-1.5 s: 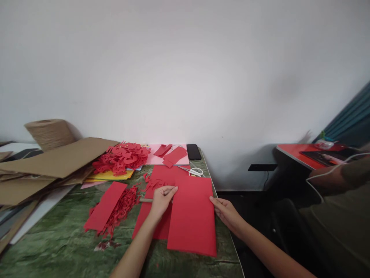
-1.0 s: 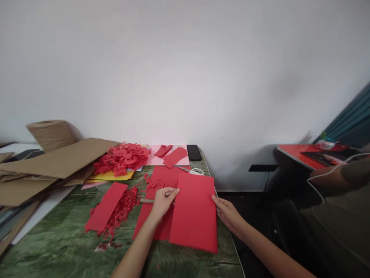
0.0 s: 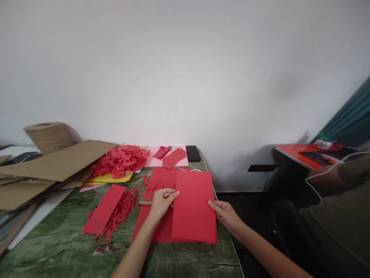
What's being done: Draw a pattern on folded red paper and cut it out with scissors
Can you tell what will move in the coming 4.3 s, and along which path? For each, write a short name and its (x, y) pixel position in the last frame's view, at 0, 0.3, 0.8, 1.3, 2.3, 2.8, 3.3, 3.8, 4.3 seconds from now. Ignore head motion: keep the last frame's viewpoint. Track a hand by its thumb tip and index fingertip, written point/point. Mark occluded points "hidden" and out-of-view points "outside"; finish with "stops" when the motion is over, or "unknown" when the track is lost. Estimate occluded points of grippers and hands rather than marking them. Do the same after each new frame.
folded red paper: (194, 205) (192, 202) (192, 201) (191, 198) (187, 195) (188, 195) (187, 194) (184, 194) (182, 193)
left hand: (180, 193)/(178, 194) (178, 191)/(176, 193) (177, 190)/(175, 191) (177, 190)/(173, 189) (172, 187)/(170, 186) (172, 188)/(169, 187) (171, 187)/(168, 186) (167, 185)/(165, 185) (165, 184)/(164, 185)
right hand: (209, 202)/(204, 206) (209, 202)/(207, 212) (207, 204)/(206, 214) (208, 204)/(207, 215) (206, 208)/(205, 218) (206, 208)/(205, 219) (206, 208)/(207, 218) (204, 212)/(208, 223) (202, 216)/(202, 222)

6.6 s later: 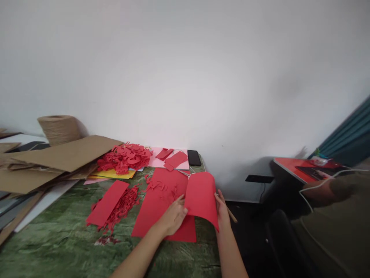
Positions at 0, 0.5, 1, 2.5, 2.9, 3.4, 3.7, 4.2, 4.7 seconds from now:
folded red paper: (201, 197) (212, 205) (211, 212) (180, 237) (175, 235) stops
brown pen: (228, 210) (232, 220) (233, 224) (228, 223) (207, 196) (206, 200) (206, 198) (203, 193) (203, 190)
left hand: (190, 209)/(198, 205) (175, 200)/(179, 188) (187, 209)/(192, 196) (197, 228)/(194, 199) (193, 231)/(190, 196) (193, 231)/(189, 196) unknown
right hand: (214, 194)/(217, 190) (217, 203)/(220, 200) (218, 207)/(219, 202) (216, 206)/(214, 206) (194, 192)/(201, 202) (193, 199)/(199, 203) (194, 197)/(199, 201) (192, 192)/(197, 195) (192, 188)/(196, 191)

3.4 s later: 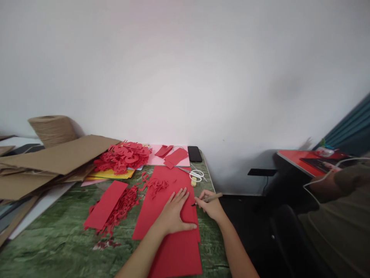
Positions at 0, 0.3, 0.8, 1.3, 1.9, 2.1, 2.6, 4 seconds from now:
brown pen: (209, 199) (208, 196) (205, 191) (205, 188) (206, 195) (205, 194) (204, 186) (206, 194)
right hand: (195, 198)/(201, 201) (195, 195)/(200, 199) (193, 190)/(199, 193) (193, 187)/(197, 189) (194, 197)/(200, 199) (194, 195)/(200, 198) (193, 185)/(198, 189) (194, 195)/(199, 199)

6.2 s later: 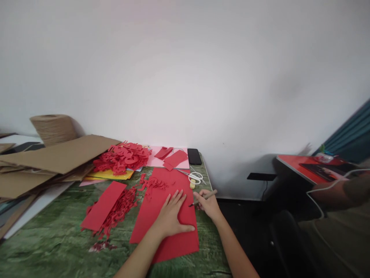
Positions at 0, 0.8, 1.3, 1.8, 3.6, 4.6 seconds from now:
folded red paper: (175, 225) (175, 225) (175, 225) (175, 225) (180, 251) (176, 230)
brown pen: (203, 198) (205, 200) (205, 201) (205, 200) (216, 250) (196, 202)
right hand: (194, 192)/(200, 200) (195, 194)/(200, 203) (194, 196)/(201, 205) (195, 194)/(201, 203) (203, 243)/(203, 242) (183, 196)/(188, 202)

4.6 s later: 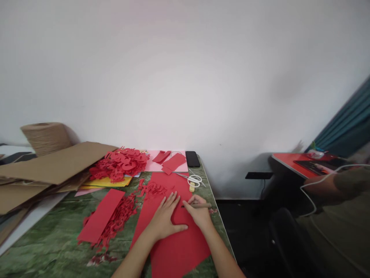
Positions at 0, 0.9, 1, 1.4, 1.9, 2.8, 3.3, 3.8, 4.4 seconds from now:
folded red paper: (178, 236) (180, 236) (180, 236) (190, 238) (196, 241) (200, 251) (196, 245) stops
brown pen: (198, 205) (200, 208) (201, 207) (210, 211) (214, 199) (199, 185) (195, 179) (201, 183) (204, 182)
flat red paper sheet: (164, 205) (164, 205) (164, 205) (172, 209) (176, 213) (177, 222) (178, 220) (178, 220) (180, 214)
white-handled scissors: (191, 179) (191, 179) (191, 179) (191, 179) (191, 179) (187, 178) (185, 175) (188, 177) (187, 180)
small yellow eraser: (192, 187) (192, 187) (192, 187) (192, 187) (203, 192) hidden hidden hidden hidden
left hand: (186, 230)/(181, 198) (187, 230)/(180, 197) (187, 230)/(180, 198) (198, 234)/(188, 200) (207, 233)/(195, 202) (214, 260)/(199, 217) (176, 187)/(175, 178) (160, 180)/(160, 183) (218, 243)/(212, 215)
right hand: (184, 201)/(189, 206) (186, 206)/(188, 208) (187, 206)/(189, 207) (195, 209)/(197, 209) (205, 194)/(207, 190) (190, 182)/(193, 180) (188, 175)/(188, 174) (196, 184)/(197, 180) (203, 184)/(203, 181)

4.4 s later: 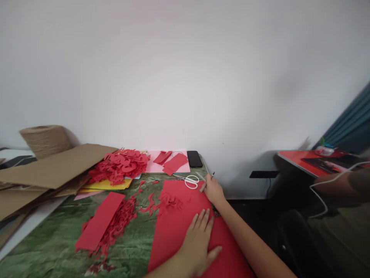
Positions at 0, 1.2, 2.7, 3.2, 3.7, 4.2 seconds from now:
brown pen: (206, 183) hidden (203, 186) (185, 191) (162, 192) (191, 195)
small bunch of red paper scraps: (169, 202) (169, 202) (174, 194) (165, 196) (147, 202) (141, 204)
left hand: (224, 251)/(216, 219) (205, 243)/(215, 217) (226, 267)/(218, 232) (220, 263)/(218, 248) unknown

